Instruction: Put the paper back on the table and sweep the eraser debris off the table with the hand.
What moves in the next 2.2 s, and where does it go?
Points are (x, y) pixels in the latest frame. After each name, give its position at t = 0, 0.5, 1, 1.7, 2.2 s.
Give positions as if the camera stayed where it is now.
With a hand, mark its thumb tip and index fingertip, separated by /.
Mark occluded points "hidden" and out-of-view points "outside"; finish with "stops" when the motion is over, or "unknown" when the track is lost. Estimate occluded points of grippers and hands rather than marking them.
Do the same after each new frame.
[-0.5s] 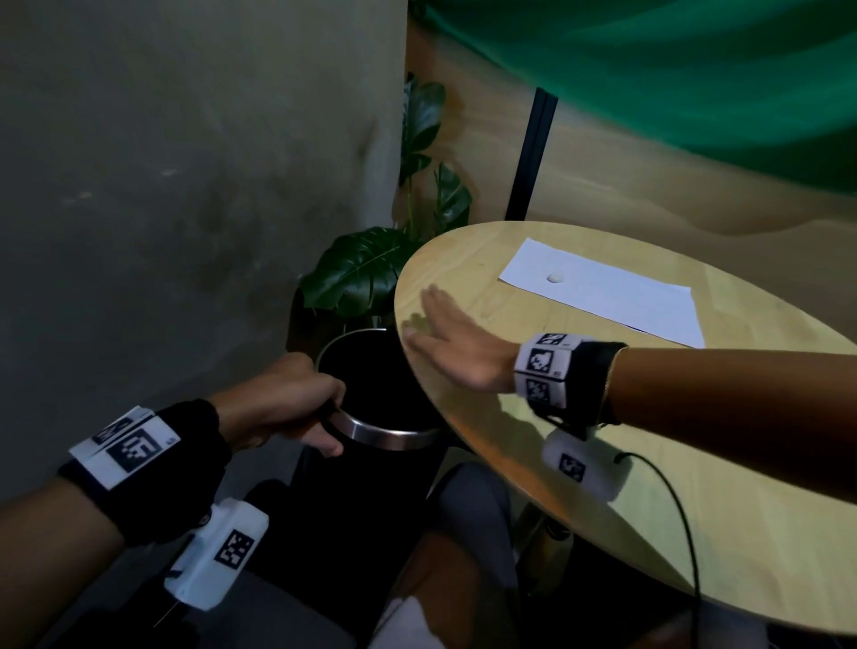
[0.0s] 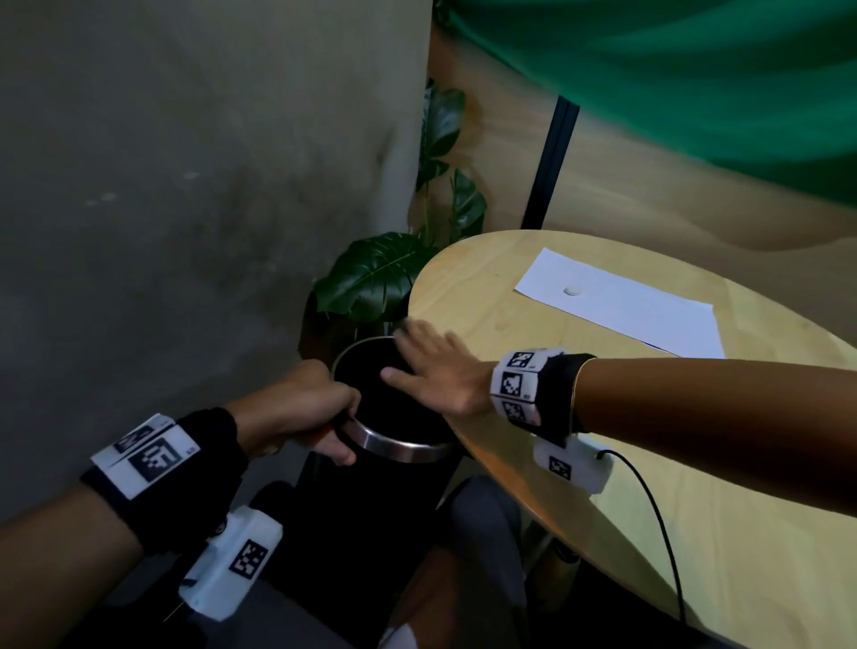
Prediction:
left hand: (347, 417)/(342, 421) (343, 428)/(336, 431) (346, 437)/(334, 430) (345, 430)/(341, 434) (357, 451)/(358, 451)
right hand: (386, 372)/(398, 332) (458, 395)/(501, 347) (457, 355)/(464, 317) (395, 361)/(382, 335) (515, 319)/(515, 306)

